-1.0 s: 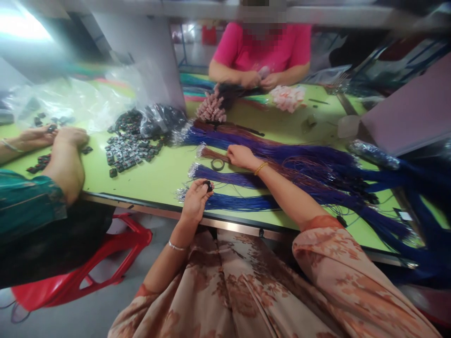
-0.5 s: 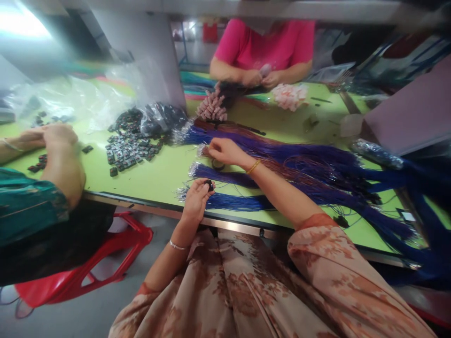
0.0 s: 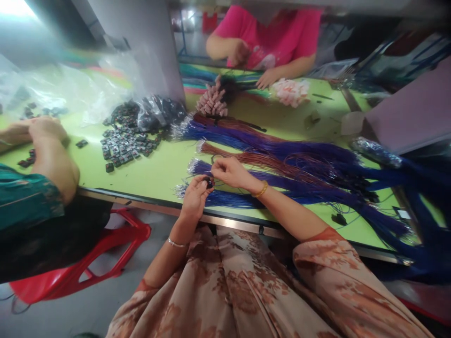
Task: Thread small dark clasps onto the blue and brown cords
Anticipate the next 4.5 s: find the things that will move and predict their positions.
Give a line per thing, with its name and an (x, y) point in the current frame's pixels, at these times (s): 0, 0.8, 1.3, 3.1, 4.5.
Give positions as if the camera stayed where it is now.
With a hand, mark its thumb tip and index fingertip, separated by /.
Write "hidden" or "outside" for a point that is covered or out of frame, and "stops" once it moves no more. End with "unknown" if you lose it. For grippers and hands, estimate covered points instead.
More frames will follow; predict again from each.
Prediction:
brown cord with metal tip: (214, 171) (217, 180) (217, 184) hidden hidden
right hand: (214, 173)/(216, 177) (216, 181)/(219, 186) (217, 185)/(218, 186) (236, 192)/(237, 193) (189, 188)/(191, 190)

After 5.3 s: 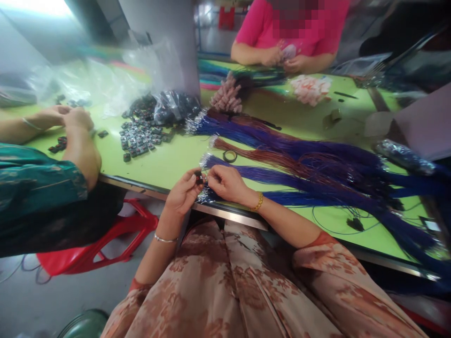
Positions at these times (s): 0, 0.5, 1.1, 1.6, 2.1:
small dark clasp: (199, 176) (202, 177) (205, 177) stops
left hand: (198, 177)/(199, 170) (201, 177)/(200, 170) (206, 178)/(203, 172) stops
right hand: (209, 178)/(212, 182) (210, 177)/(214, 183) (211, 180)/(213, 185) (215, 179)/(215, 184) (239, 165)/(236, 166)

